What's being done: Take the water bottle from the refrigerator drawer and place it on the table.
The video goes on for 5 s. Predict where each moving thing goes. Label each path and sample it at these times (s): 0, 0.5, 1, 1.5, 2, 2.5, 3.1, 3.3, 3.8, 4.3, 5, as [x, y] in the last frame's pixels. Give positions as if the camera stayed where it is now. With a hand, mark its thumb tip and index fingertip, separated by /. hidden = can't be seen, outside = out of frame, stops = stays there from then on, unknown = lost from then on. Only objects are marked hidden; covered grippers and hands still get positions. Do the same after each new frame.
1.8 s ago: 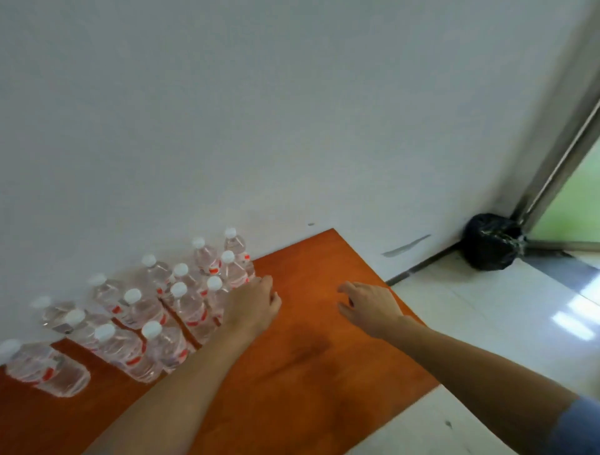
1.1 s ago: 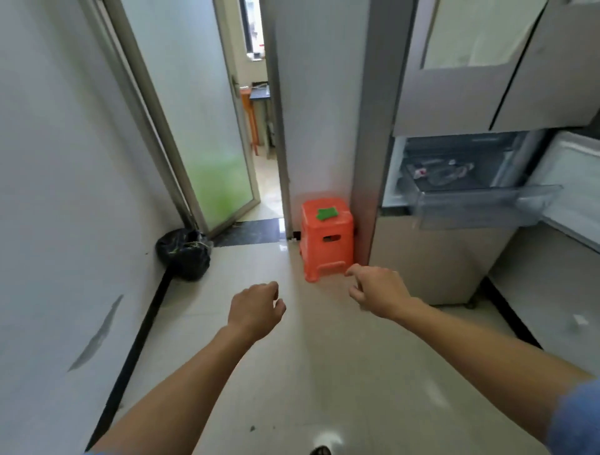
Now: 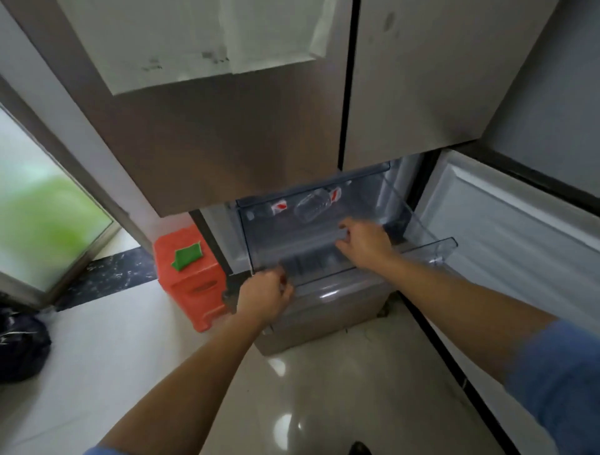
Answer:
clear water bottle with red label: [319, 202] [319, 198] [333, 216] [343, 232] [316, 267] [295, 276] [295, 275] [294, 276] [296, 275] [293, 274] [309, 260]
clear water bottle with red label: [279, 207] [279, 207] [279, 207] [279, 207] [279, 207] [279, 207] [284, 213] [295, 223] [348, 249] [354, 245] [399, 213]
left hand: [290, 280]/[283, 282] [289, 264]/[284, 263] [295, 264]/[288, 263] [291, 261]/[281, 259] [289, 245]/[286, 261] [259, 250]/[258, 264] [260, 248]/[258, 262] [260, 250]/[259, 264] [263, 248]/[261, 264] [261, 246]/[256, 260] [262, 219]/[250, 230]
right hand: [337, 239]/[341, 229] [296, 227]/[297, 196] [343, 253]/[333, 236] [344, 249]/[346, 241] [348, 271]/[321, 261] [298, 209]/[308, 195] [283, 227]/[294, 209] [301, 239]/[311, 222] [315, 238]/[320, 220] [313, 221]/[320, 214] [434, 161]/[442, 161]

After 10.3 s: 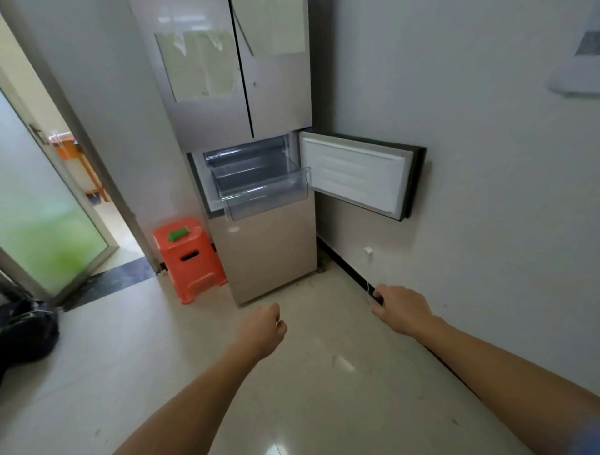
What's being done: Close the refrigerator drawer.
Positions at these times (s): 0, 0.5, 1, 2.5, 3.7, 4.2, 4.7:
clear plastic refrigerator drawer: [260, 188] [260, 188] [260, 188] [253, 173] [249, 169] stops
refrigerator compartment door: [358, 174] [358, 174] [358, 174] [358, 174] [367, 195] [314, 209] [279, 207]
left hand: [282, 317]/[276, 318] [285, 232]/[282, 235] [258, 192]/[261, 196] [226, 169]/[227, 175] [307, 173]/[308, 175] [311, 169]/[315, 177] [254, 167]/[253, 170]
right hand: [372, 301]/[375, 293] [340, 222]/[344, 220] [304, 174]/[305, 181] [276, 154]/[271, 158] [377, 139]/[387, 151] [332, 162]/[335, 166] [282, 169]/[281, 159]

